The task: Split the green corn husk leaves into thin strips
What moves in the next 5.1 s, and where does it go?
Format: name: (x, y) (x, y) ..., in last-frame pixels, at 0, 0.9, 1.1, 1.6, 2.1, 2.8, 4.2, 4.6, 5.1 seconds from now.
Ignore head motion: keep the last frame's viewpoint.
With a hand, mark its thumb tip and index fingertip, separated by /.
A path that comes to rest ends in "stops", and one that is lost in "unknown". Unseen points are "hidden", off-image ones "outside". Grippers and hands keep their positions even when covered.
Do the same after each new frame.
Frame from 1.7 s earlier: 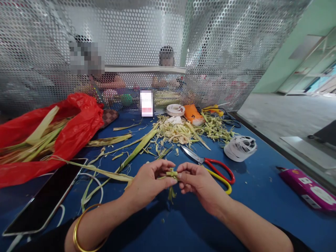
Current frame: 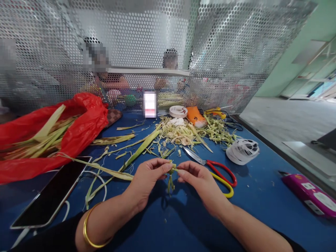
small woven corn husk figure: (171, 173) (173, 180) (170, 176) (174, 172) (180, 171) (179, 175) (168, 169) stops
left hand: (174, 165)/(172, 166) (175, 168)/(173, 173) (173, 162)/(170, 168) (178, 173)/(173, 175) (181, 179)/(177, 180) (176, 169)/(178, 162) (176, 171)/(171, 167) (174, 170)/(172, 164) (175, 172)/(173, 165)
right hand: (176, 172)/(177, 172) (169, 183)/(174, 190) (170, 182)/(172, 187) (175, 176)/(177, 183) (175, 172)/(180, 178) (178, 176)/(174, 174) (177, 183)/(179, 182) (179, 182)/(180, 186) (175, 176)/(174, 179)

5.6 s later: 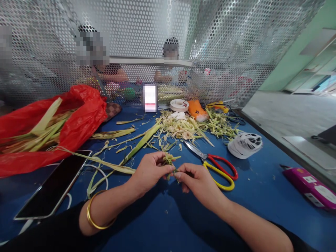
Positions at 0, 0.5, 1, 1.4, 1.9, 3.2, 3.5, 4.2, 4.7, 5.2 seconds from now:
small woven corn husk figure: (170, 165) (171, 165) (172, 165) (171, 163) (171, 165) (179, 169) (181, 174) hidden hidden hidden
short tapered corn husk leaf: (152, 160) (152, 160) (152, 160) (152, 160) (152, 160) (152, 160) (152, 160) (149, 164) (153, 157) (160, 167)
left hand: (177, 168)/(174, 165) (176, 169)/(174, 166) (178, 168)/(174, 167) (176, 167)/(173, 163) (177, 167)/(172, 152) (181, 177)/(181, 178) (180, 180)/(182, 181) (152, 159)/(148, 158) (156, 157)/(155, 158) (170, 155)/(171, 157)
right hand: (175, 172)/(180, 181) (177, 175)/(182, 183) (170, 178)/(177, 186) (174, 173)/(176, 184) (181, 163)/(182, 165) (182, 160)/(183, 156) (178, 172)/(182, 172) (182, 173)/(178, 170) (187, 167)/(184, 164) (194, 154)/(191, 152)

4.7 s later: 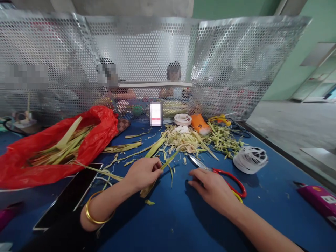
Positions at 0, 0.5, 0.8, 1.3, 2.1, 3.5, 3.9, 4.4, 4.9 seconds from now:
short tapered corn husk leaf: (159, 170) (165, 176) (176, 183) (179, 186) (165, 174) (132, 136) stops
long pale corn husk leaf: (108, 174) (108, 174) (108, 174) (108, 174) (108, 174) (108, 174) (108, 174) (136, 186) (177, 168)
left hand: (162, 171)/(161, 171) (175, 169)/(176, 170) (187, 182)/(187, 184) (185, 201)/(186, 207) (170, 176)/(165, 178) (149, 157)/(146, 157) (131, 163)/(137, 163) (130, 182)/(137, 184) unknown
right hand: (192, 181)/(189, 178) (199, 168)/(196, 165) (193, 172)/(190, 173) unknown

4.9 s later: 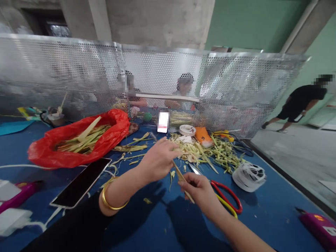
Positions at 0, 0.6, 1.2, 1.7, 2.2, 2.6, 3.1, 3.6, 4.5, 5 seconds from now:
long pale corn husk leaf: (177, 169) (183, 160) (186, 161) (190, 161) (190, 163) (190, 164) (190, 164) (190, 162) (189, 161) (186, 160)
right hand: (177, 182)/(183, 189) (187, 170)/(185, 180) (188, 171)/(189, 177) (189, 166)/(191, 171) (188, 168)/(191, 174) (187, 170)/(188, 175) (187, 171)/(188, 176) (188, 171)/(189, 174) (191, 167)/(190, 170) (190, 166)/(194, 173)

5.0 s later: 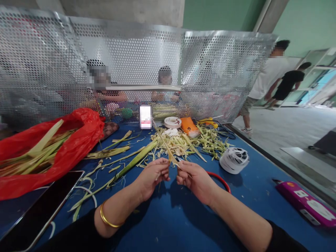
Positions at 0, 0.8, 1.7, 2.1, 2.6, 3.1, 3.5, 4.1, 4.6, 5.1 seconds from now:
long pale corn husk leaf: (172, 158) (172, 161) (173, 178) (179, 178) (184, 185) (177, 187) (180, 191) (171, 186) (165, 186) (177, 189)
left hand: (173, 163)/(170, 166) (176, 162)/(173, 171) (180, 166)/(172, 174) (173, 159)/(170, 166) (180, 165)/(172, 173) (178, 167)/(174, 173) (183, 177)/(176, 183) (178, 168)/(175, 175) (173, 161)/(169, 167) (177, 161)/(175, 167)
right hand: (177, 164)/(182, 170) (178, 163)/(182, 174) (176, 168)/(184, 178) (176, 169)/(183, 178) (175, 169)/(183, 179) (180, 163)/(184, 173) (174, 168)/(180, 174) (180, 169)/(183, 174) (189, 160)/(195, 166) (172, 169)/(179, 177)

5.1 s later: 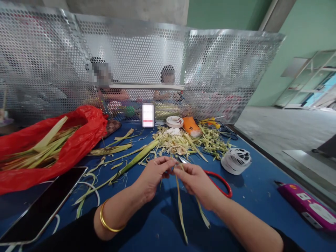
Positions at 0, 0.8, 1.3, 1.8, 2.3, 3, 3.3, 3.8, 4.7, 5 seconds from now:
long pale corn husk leaf: (178, 188) (193, 173) (193, 194) (179, 211) stops
narrow green corn husk strip: (128, 154) (128, 154) (128, 154) (129, 155) (175, 165) (187, 159) (179, 150) (185, 157) (182, 159) (181, 157)
left hand: (178, 160)/(177, 166) (191, 173)/(185, 160) (182, 227)/(179, 240) (121, 158)/(122, 160) (167, 164)/(168, 167) (190, 151)/(185, 158) (159, 129)/(159, 135) (189, 150)/(185, 155) (187, 150)/(185, 158) (177, 140)/(176, 148)
right hand: (174, 167)/(181, 175) (195, 153)/(196, 159) (196, 156)/(198, 164) (176, 180)/(183, 188) (185, 166)/(183, 165) (186, 157)/(187, 166) (188, 158)/(187, 165) (185, 160)/(188, 166) (182, 163)/(188, 172) (186, 164)/(189, 173)

